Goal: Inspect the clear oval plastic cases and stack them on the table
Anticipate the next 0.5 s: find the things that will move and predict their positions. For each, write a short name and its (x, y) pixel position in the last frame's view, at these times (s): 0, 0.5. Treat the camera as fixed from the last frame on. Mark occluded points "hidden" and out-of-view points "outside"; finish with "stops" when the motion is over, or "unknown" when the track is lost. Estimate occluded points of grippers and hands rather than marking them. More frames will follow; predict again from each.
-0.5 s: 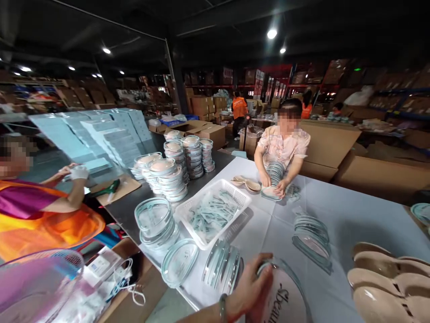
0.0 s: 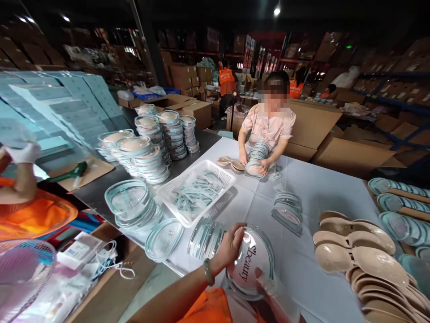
clear oval plastic case: (250, 261) (250, 270)

